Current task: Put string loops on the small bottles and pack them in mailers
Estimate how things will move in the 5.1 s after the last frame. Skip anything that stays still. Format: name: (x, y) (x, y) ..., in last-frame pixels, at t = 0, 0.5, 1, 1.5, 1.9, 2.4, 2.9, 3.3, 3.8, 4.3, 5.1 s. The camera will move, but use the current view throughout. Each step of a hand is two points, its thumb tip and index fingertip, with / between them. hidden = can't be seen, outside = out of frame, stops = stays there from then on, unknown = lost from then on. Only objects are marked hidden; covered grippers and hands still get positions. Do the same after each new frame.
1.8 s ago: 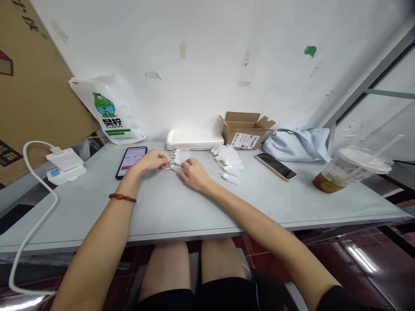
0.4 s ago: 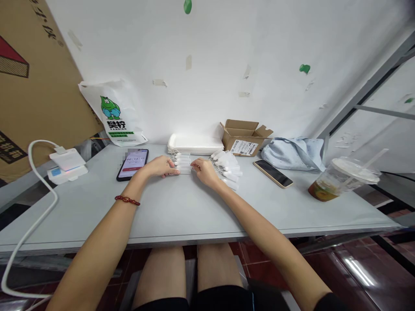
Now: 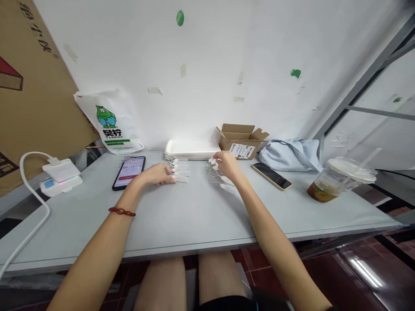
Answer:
small clear bottle with white cap: hidden hidden (223, 181) (199, 173) (196, 172) (196, 166) (199, 165) (196, 166) stops
left hand: (177, 181)/(172, 175) (179, 179)/(170, 178) (179, 166)/(173, 168) (182, 180)/(179, 176) (189, 164)/(188, 167) stops
right hand: (219, 161)/(212, 159) (226, 171)/(225, 175) (224, 188)/(221, 185) (200, 176)/(201, 176) (196, 174)/(196, 176) (198, 165)/(199, 174) (201, 163)/(202, 170) (199, 165)/(200, 172) (199, 163)/(200, 172) (199, 164)/(201, 171) (194, 166)/(197, 173)

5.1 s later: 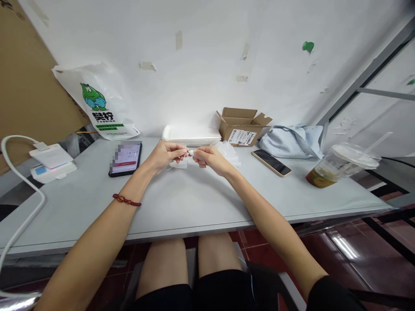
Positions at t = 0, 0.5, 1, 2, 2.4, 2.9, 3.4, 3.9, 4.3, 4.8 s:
small clear bottle with white cap: (194, 154) (192, 156) (188, 154) (181, 163) stops
small clear bottle with white cap: hidden hidden hidden hidden (225, 162) (215, 164) (199, 157) (197, 152) stops
left hand: (190, 152)/(188, 154) (190, 154)/(188, 157) (185, 150)/(183, 159) (170, 168)/(167, 171) (172, 167)/(164, 170) (181, 162)/(171, 167) (187, 147)/(189, 150) (189, 150)/(185, 155) stops
right hand: (193, 152)/(196, 160) (191, 155)/(193, 164) (189, 160)/(188, 153) (209, 157)/(207, 155) (231, 166)/(230, 165) (217, 170)/(220, 169) (201, 158)/(201, 166) (198, 149)/(201, 158) stops

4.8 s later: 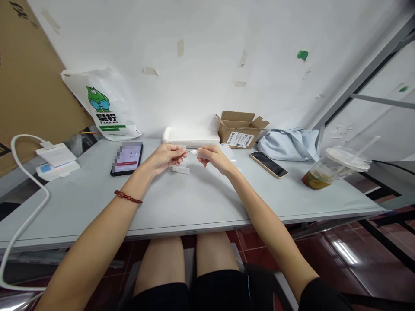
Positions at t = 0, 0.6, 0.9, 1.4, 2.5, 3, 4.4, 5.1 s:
small clear bottle with white cap: (196, 152) (196, 153) (195, 154) (196, 155) (179, 143) (180, 149) (179, 145) (179, 145)
small clear bottle with white cap: hidden hidden hidden hidden hidden (218, 151) (204, 145) (199, 148)
left hand: (189, 151)/(186, 155) (188, 151)/(186, 155) (190, 152)/(188, 157) (191, 154)/(188, 159) (171, 144)/(170, 145) (171, 149)/(170, 150) (189, 150)/(188, 153) (191, 151)/(187, 155)
right hand: (197, 150)/(199, 158) (197, 150)/(200, 159) (197, 151)/(199, 162) (196, 152)/(193, 158) (208, 146)/(209, 150) (224, 150)/(218, 147) (209, 143)/(207, 142) (206, 146)/(204, 144)

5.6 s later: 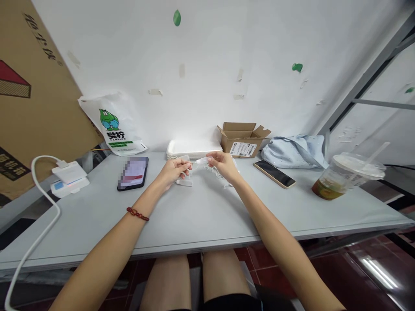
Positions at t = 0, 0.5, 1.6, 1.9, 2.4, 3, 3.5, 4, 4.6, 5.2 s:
small clear bottle with white cap: (202, 162) (200, 165) (200, 165) (200, 166) (200, 164) (195, 159) (184, 162) (183, 162) (183, 162) hidden
small clear bottle with white cap: hidden hidden hidden hidden hidden hidden hidden (216, 159) (223, 152) (202, 164)
left hand: (195, 164)/(191, 168) (194, 168)/(192, 172) (193, 165)/(191, 171) (195, 168)/(193, 171) (195, 167)/(192, 172) (187, 162)/(184, 166) (170, 159)/(171, 161) (167, 155)/(168, 158) (167, 154)/(169, 157) (188, 158)/(188, 162)
right hand: (208, 159)/(206, 157) (207, 162)/(204, 161) (205, 162)/(203, 161) (206, 163)/(204, 162) (206, 163)/(203, 162) (212, 158)/(211, 156) (221, 158)/(216, 154) (222, 159)/(213, 159) (223, 154)/(219, 151) (202, 164)/(200, 165)

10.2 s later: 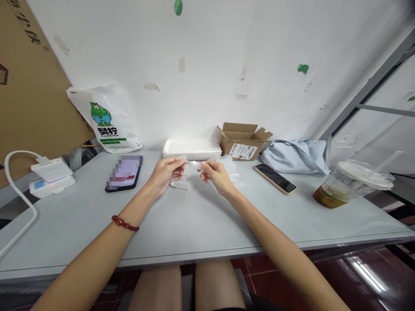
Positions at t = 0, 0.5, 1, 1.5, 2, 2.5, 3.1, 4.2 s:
small clear bottle with white cap: (198, 164) (197, 165) (199, 169) (201, 165) (199, 170) (178, 161) (178, 160) hidden
small clear bottle with white cap: hidden hidden hidden hidden hidden hidden (213, 159) (206, 164)
left hand: (188, 160)/(187, 165) (188, 161)/(186, 168) (193, 168)/(191, 173) (193, 167)/(193, 166) (193, 170)/(191, 171) (176, 165)/(175, 168) (169, 165)/(169, 167) (191, 167)/(191, 165)
right hand: (200, 161)/(199, 169) (200, 162)/(199, 170) (203, 166)/(201, 174) (205, 162)/(201, 169) (203, 167)/(199, 173) (210, 156)/(207, 158) (217, 159)/(211, 158) (208, 165)/(208, 166)

